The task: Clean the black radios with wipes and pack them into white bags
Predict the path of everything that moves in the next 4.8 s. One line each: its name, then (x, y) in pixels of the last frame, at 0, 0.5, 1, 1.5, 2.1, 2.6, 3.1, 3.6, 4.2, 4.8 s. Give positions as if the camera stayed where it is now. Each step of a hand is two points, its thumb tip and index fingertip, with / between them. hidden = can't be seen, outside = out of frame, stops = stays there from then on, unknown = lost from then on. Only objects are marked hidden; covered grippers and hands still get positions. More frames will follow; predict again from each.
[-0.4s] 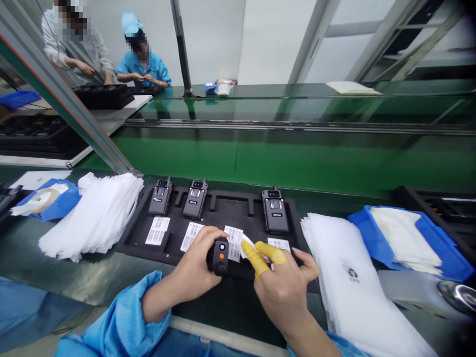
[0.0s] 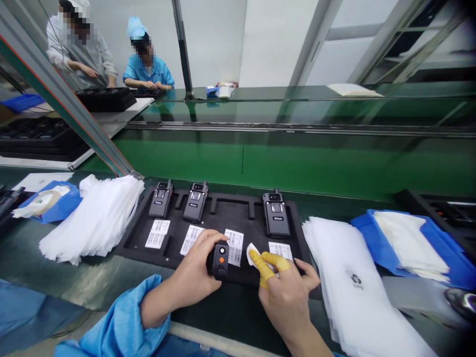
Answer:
black radio: (219, 260) (218, 260) (227, 226) (235, 205) (231, 211) stops
black radio: (196, 202) (196, 202) (196, 202) (196, 202) (193, 199) (198, 263) (193, 263) (196, 258) (195, 259) (198, 261)
small white wipe: (251, 253) (235, 249) (264, 251) (261, 250) (262, 251) (214, 254) (214, 250) (207, 248) (211, 243) (216, 239)
left hand: (211, 273)/(230, 243) (211, 272)/(229, 243) (233, 245)/(225, 204) (240, 205)/(225, 179) (199, 212)/(192, 192) (194, 275)/(206, 241) stops
right hand: (272, 270)/(256, 264) (257, 261)/(237, 251) (281, 269)/(271, 274) (280, 270)/(270, 274) (277, 269)/(270, 268) (239, 267)/(217, 258) (237, 263)/(215, 256) (230, 264)/(210, 261) (231, 257)/(214, 252) (235, 254)/(216, 251)

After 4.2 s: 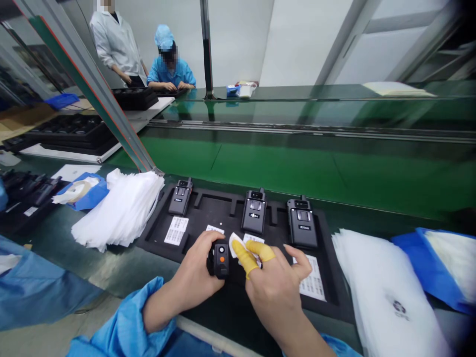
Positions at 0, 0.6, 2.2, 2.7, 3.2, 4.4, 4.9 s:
black radio: (219, 259) (223, 261) (221, 196) (214, 204) stops
black radio: (181, 197) (181, 197) (181, 197) (181, 193) (192, 220) (209, 269) (208, 267)
small white wipe: (235, 244) (241, 241) (270, 258) (269, 258) (268, 257) (219, 256) (215, 256)
left hand: (216, 271)/(226, 241) (215, 272)/(228, 242) (226, 201)/(214, 183) (189, 199)/(176, 187) (197, 233)/(193, 200) (211, 277)/(223, 246) (212, 276)/(220, 246)
right hand: (257, 261)/(238, 254) (262, 259)/(241, 253) (287, 274)/(281, 280) unknown

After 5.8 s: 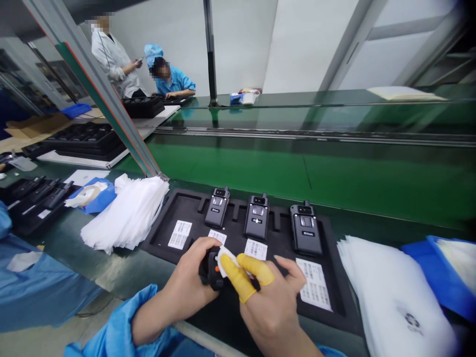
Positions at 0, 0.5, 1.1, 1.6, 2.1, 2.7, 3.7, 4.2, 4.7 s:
black radio: (213, 268) (215, 270) (209, 266) (214, 266) (223, 269) (199, 241) (191, 209) (188, 198) (187, 207)
small white wipe: (224, 260) (239, 256) (245, 264) (242, 264) (243, 261) (249, 270) hidden hidden hidden
left hand: (211, 281)/(222, 248) (209, 279)/(223, 249) (203, 283)/(215, 246) (207, 282)/(220, 245) (214, 280)/(231, 250) (206, 254)/(204, 221) unknown
right hand: (250, 271)/(226, 265) (262, 268)/(239, 261) (264, 277)/(247, 269) (261, 280)/(253, 288) (268, 274)/(246, 265) (266, 284)/(255, 283) unknown

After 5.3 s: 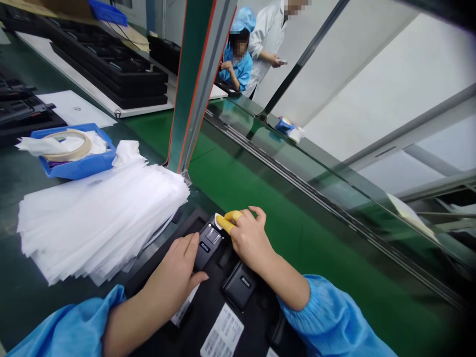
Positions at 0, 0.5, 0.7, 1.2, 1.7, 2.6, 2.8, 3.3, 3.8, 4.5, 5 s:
small white wipe: (218, 220) (232, 223) (218, 219) (225, 228) (216, 216) (222, 227) (221, 228) (235, 219) (228, 227) (231, 229) (216, 222)
left hand: (201, 268)/(205, 237) (201, 272)/(204, 237) (202, 271)/(205, 235) (206, 267)/(205, 234) (206, 267)/(205, 233) (209, 267)/(206, 233) stops
right hand: (230, 225)/(218, 223) (242, 226)/(230, 227) (231, 222)/(223, 225) (237, 233)/(230, 236) (227, 219)/(221, 222) (235, 230)/(229, 234) (231, 235)/(229, 242) (247, 222)/(244, 232) (240, 232)/(236, 241) (244, 235)/(239, 243) (227, 228)/(225, 233)

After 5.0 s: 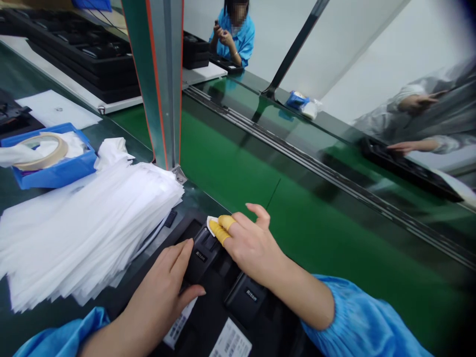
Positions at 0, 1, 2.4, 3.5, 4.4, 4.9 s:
small white wipe: (212, 225) (196, 256) (322, 281) (270, 262) (277, 265) (260, 259)
left hand: (205, 282)/(199, 240) (197, 284)/(191, 232) (211, 301)/(215, 263) outside/(267, 343) outside/(266, 345) outside/(264, 343)
right hand: (224, 232)/(223, 238) (208, 268)/(206, 276) (354, 312)/(335, 320) (289, 277)/(277, 278) (296, 281)/(287, 285) (280, 278)/(266, 277)

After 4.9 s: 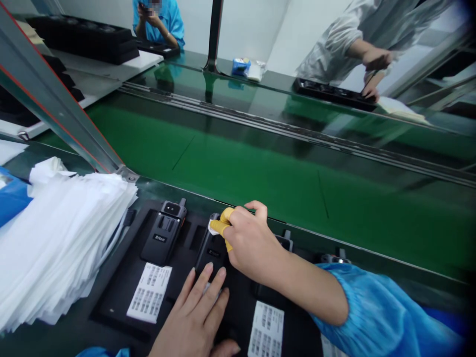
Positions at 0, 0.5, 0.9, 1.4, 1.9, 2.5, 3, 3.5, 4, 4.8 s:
small white wipe: (213, 227) (238, 220) (227, 227) (217, 216) (238, 241) (223, 257) (209, 253) (288, 269) (324, 275) (290, 242)
left hand: (230, 337)/(230, 293) (229, 334)/(231, 293) (228, 332)/(230, 294) (229, 333)/(229, 293) (230, 339)/(231, 298) (240, 346)/(231, 301) (237, 345)/(232, 302) (237, 343)/(230, 304) outside/(250, 337) outside/(294, 320)
right hand: (231, 236)/(221, 240) (257, 229)/(249, 237) (240, 238)/(238, 247) (231, 226)/(233, 237) (256, 253)/(249, 262) (238, 274)/(236, 283) (222, 270)/(220, 271) (318, 296)/(308, 307) (360, 304)/(346, 316) (303, 256)/(296, 260)

